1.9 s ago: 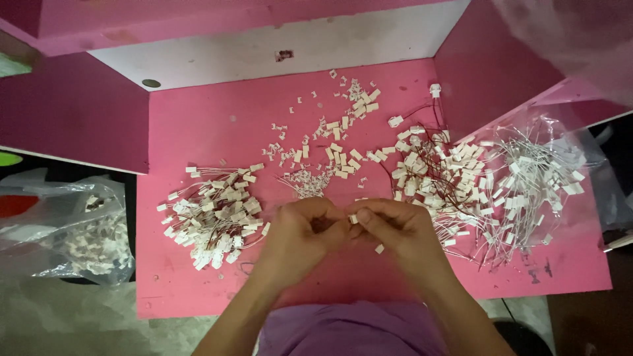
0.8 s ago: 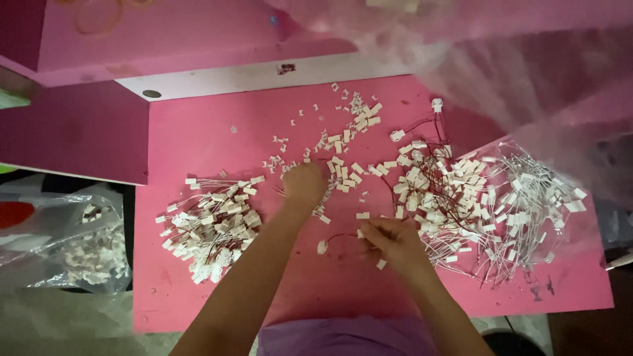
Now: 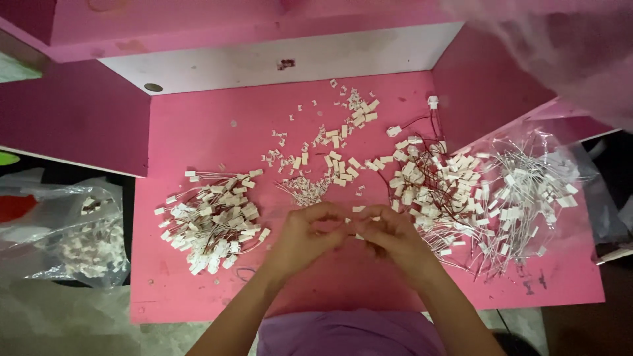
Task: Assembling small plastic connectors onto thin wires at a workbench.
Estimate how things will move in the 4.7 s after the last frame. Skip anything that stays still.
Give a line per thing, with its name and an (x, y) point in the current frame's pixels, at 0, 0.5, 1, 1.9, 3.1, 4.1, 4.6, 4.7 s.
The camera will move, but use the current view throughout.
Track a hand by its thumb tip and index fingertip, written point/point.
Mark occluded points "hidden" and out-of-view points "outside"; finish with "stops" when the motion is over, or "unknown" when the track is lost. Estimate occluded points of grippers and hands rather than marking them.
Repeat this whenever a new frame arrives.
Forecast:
white connector housing: (358, 231) (362, 225) (358, 229) (359, 239) (342, 273) (372, 230) (377, 222) (378, 221)
red wire lead with white plug: (337, 228) (338, 231) (344, 233) (341, 251) (324, 286) (358, 246) (367, 229) (367, 229)
white wire lead with plug: hidden hidden hidden hidden (334, 222) (359, 228) stops
left hand: (347, 230)/(347, 214) (351, 239)/(350, 222) (348, 239)/(347, 225) (324, 208)/(314, 217) (328, 184)/(337, 183) (354, 234)/(360, 243) (349, 237)/(348, 245) (348, 234)/(348, 243)
right hand: (363, 229)/(357, 225) (377, 228)/(368, 215) (375, 225)/(370, 220) (361, 227)/(358, 229) (340, 260)/(332, 257) (380, 218)/(371, 215) (390, 208)/(378, 209) (392, 210)/(379, 207)

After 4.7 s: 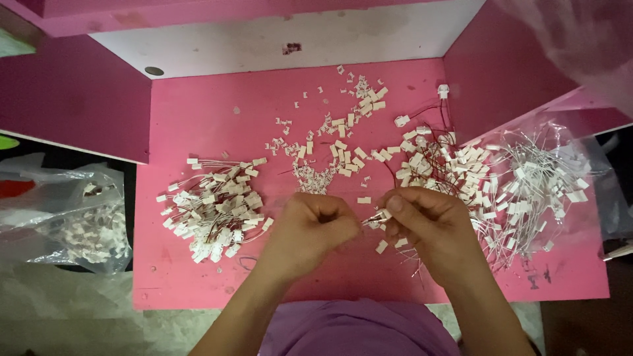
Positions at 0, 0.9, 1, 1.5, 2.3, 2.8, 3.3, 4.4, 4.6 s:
white connector housing: (384, 214) (373, 221) (374, 222) (372, 225) (368, 228) (364, 229) (357, 233) (359, 222) (357, 220)
red wire lead with white plug: (372, 222) hidden hidden hidden (346, 234) (352, 240) hidden hidden hidden
white wire lead with plug: (367, 222) (365, 220) (366, 220) (348, 229) (325, 240) (336, 244) hidden hidden hidden
left hand: (353, 226)/(352, 236) (360, 224)/(358, 232) (362, 225)/(358, 232) (364, 221)/(360, 225) (312, 198)/(314, 197) (325, 161)/(316, 159) (359, 222)/(370, 191) (351, 233)/(348, 220) (351, 232)/(350, 217)
right hand: (398, 203)/(385, 200) (382, 211)/(374, 204) (378, 209)/(369, 207) (372, 212)/(366, 207) (371, 216)/(365, 222) (365, 218)/(365, 229) (361, 221)/(353, 232) (370, 215)/(374, 217) (368, 214)/(373, 217)

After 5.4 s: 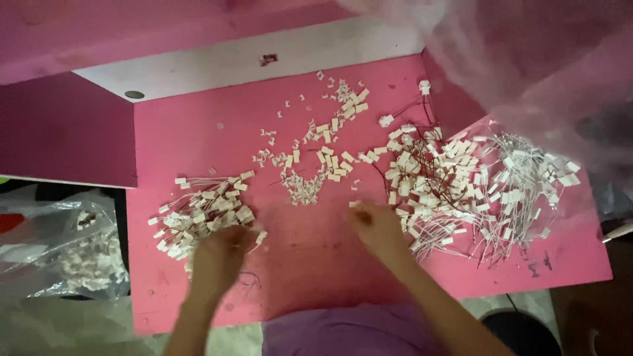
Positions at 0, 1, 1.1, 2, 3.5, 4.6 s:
red wire lead with white plug: hidden hidden (344, 200) (355, 249) (351, 229) (356, 235)
white connector housing: hidden hidden (354, 209) (377, 224) (375, 217) (374, 225)
left hand: (256, 234)/(254, 233) (331, 197)/(324, 199) (329, 199)/(320, 205) (365, 220)/(370, 218) (340, 232)/(336, 238) (342, 240)/(335, 247)
right hand: (342, 221)/(350, 221) (357, 197)/(350, 194) (358, 196)/(352, 192) (378, 204)/(370, 201) (376, 230)/(366, 209) (391, 221)/(371, 215)

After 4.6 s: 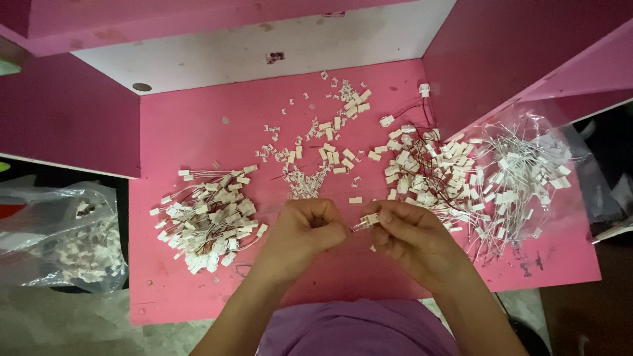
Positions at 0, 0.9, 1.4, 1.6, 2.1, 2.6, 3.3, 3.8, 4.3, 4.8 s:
red wire lead with white plug: (354, 228) (351, 226) (349, 224) (351, 224) (343, 232) (336, 238) (348, 235) (350, 241) (352, 223) (360, 241)
white connector housing: (371, 220) (362, 221) (360, 221) (359, 219) (358, 218) (364, 229) (365, 226) (369, 226) (373, 213) (369, 220)
left hand: (341, 233)/(334, 239) (340, 230)/(333, 236) (339, 230)/(329, 236) (347, 228)/(342, 233) (346, 221)/(344, 227) (313, 208)/(316, 206) (363, 192)/(355, 188) (363, 213)/(365, 200) (364, 222)/(368, 204) (359, 226)/(365, 214)
right hand: (387, 216)/(368, 210) (374, 217)/(358, 214) (370, 218)/(357, 215) (369, 218)/(355, 211) (368, 215)/(357, 206) (373, 220)/(363, 217) (370, 214)/(365, 227) (375, 215)/(364, 217) (384, 205)/(383, 210) (378, 212)/(376, 216)

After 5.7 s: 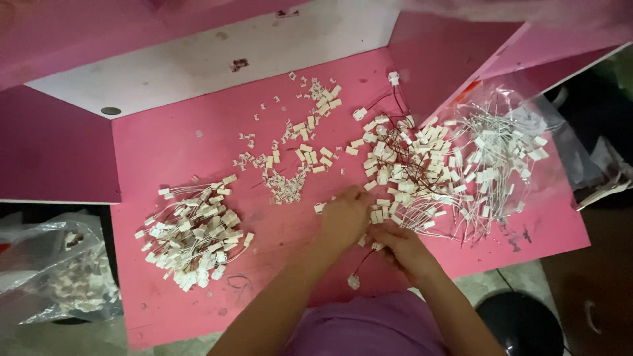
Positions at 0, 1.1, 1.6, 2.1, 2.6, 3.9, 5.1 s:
red wire lead with white plug: (362, 264) (355, 294) (344, 300) (369, 256) (350, 256) hidden (285, 217)
white connector housing: (378, 245) (367, 261) (359, 280) (389, 229) (376, 229) (356, 222) (292, 208)
white wire lead with plug: hidden (355, 210) (341, 221) (341, 258) (358, 223) (351, 219) (280, 212)
left hand: (365, 208)/(366, 200) (357, 236)/(362, 232) (329, 188)/(343, 186) (364, 235)/(373, 241) (347, 230)/(361, 236) (352, 234)/(343, 244) (279, 221)/(284, 226)
right hand: (376, 232)/(367, 233) (364, 244)/(359, 253) (349, 261)/(352, 266) (385, 203)/(377, 199) (374, 209)/(365, 206) (357, 217)/(354, 213) (351, 198)/(346, 202)

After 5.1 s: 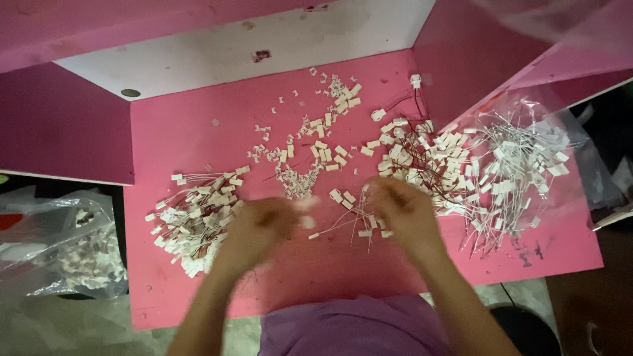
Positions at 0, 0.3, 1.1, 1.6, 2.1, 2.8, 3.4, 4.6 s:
red wire lead with white plug: hidden hidden (341, 195) (327, 192) (346, 195) (345, 214) (347, 240) (316, 266)
white connector housing: hidden hidden hidden hidden (355, 219) (369, 247) (376, 212) (375, 202)
left hand: (294, 215)/(298, 220) (220, 227)/(211, 234) (330, 202)/(332, 187) (313, 201)/(302, 211) (338, 206)/(343, 206) (341, 186)/(347, 185) (351, 207)/(356, 207) (344, 228)/(335, 235)
right hand: (368, 196)/(361, 200) (360, 204)/(362, 201) (352, 205)/(351, 192) (359, 202)/(359, 200) (346, 205)/(341, 203) (352, 229)/(334, 235) (373, 184)/(368, 200) (380, 206)/(370, 195)

